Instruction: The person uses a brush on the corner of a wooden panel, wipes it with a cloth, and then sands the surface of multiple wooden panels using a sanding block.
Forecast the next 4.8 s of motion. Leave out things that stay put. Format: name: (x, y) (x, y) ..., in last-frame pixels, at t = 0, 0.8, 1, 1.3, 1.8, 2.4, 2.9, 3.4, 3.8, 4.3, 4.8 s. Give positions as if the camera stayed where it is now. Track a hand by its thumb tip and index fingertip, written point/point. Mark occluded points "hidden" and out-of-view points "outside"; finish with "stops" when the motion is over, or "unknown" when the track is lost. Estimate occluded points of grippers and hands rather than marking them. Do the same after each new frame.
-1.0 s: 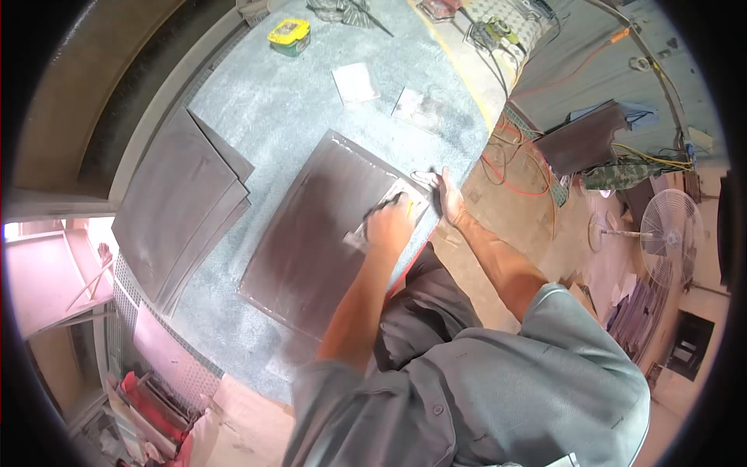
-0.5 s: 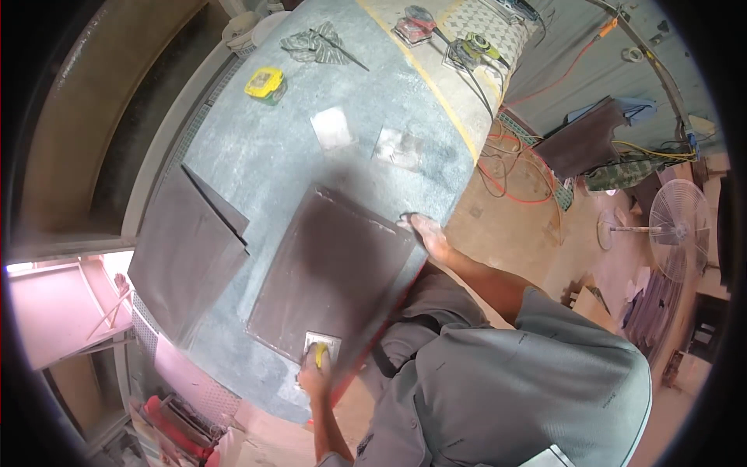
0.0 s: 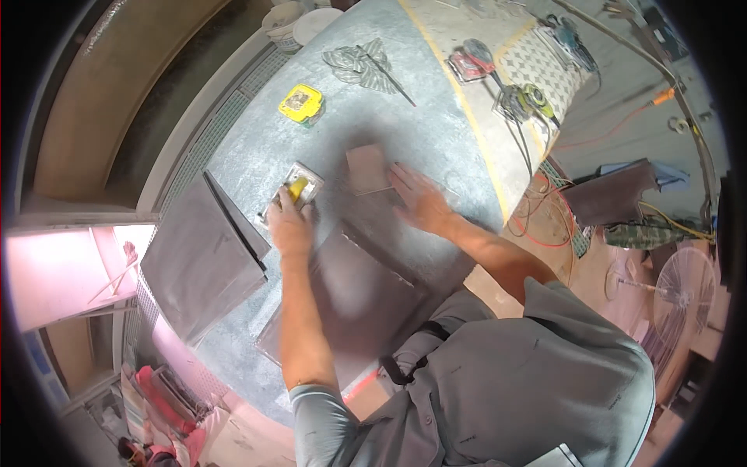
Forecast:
white sanding pad: (425, 190) (442, 198) (449, 195) (443, 174) (340, 356) (355, 362) (429, 270) (398, 269) (306, 350) (360, 337) (354, 342)
left hand: (308, 210)/(286, 189) (333, 357)/(299, 359) (326, 372)/(292, 373) (334, 380)/(299, 372) (341, 385)/(302, 373) (344, 385)/(303, 372) (344, 387)/(304, 372) (338, 384)/(294, 376) (333, 382)/(290, 377) (327, 376)/(288, 374) (326, 375)/(288, 374)
right hand: (397, 208)/(393, 177) (444, 225)/(428, 187) (463, 228)/(433, 191) (447, 204)/(434, 179) (347, 378)/(324, 371) (353, 387)/(331, 382) (404, 305)/(384, 296) (373, 312)/(357, 294) (311, 366)/(291, 352) (361, 364)/(337, 360) (353, 367)/(330, 363)

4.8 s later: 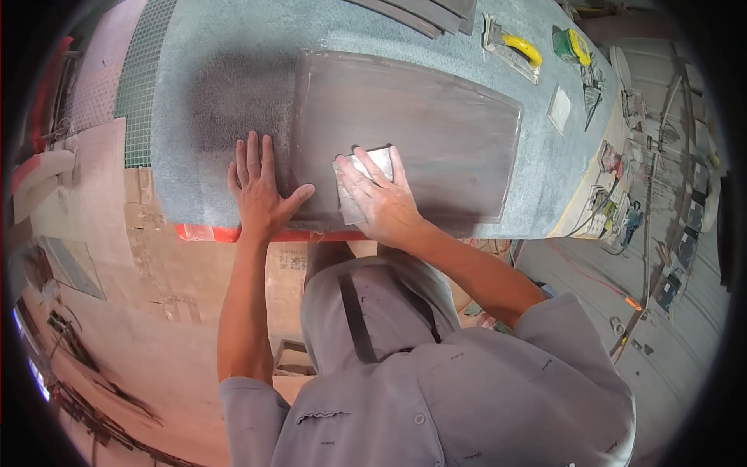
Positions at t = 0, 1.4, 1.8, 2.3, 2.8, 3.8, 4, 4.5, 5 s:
white sanding pad: (365, 183) (395, 98) (511, 114) (517, 123) (394, 145) (332, 201) (483, 218) (342, 205) (399, 208)
dark brown wooden panel: (406, 140) (400, 152) (391, 148) (398, 146) (397, 147) (400, 142) (394, 144) (405, 134) (404, 138)
left hand: (310, 187)/(263, 138) (305, 181)/(257, 117) (302, 184)/(251, 120) (294, 182)/(249, 119) (286, 181)/(246, 119) (288, 162)/(251, 113) (293, 165)/(250, 115) (298, 162)/(255, 111) (299, 161)/(260, 111)
right hand: (366, 208)/(350, 177) (406, 106)/(432, 76) (472, 104)/(496, 88) (474, 112)/(503, 101) (385, 156)/(411, 125) (337, 226)/(335, 194) (454, 221)/(468, 196) (323, 223)/(311, 196) (382, 222)/(378, 192)

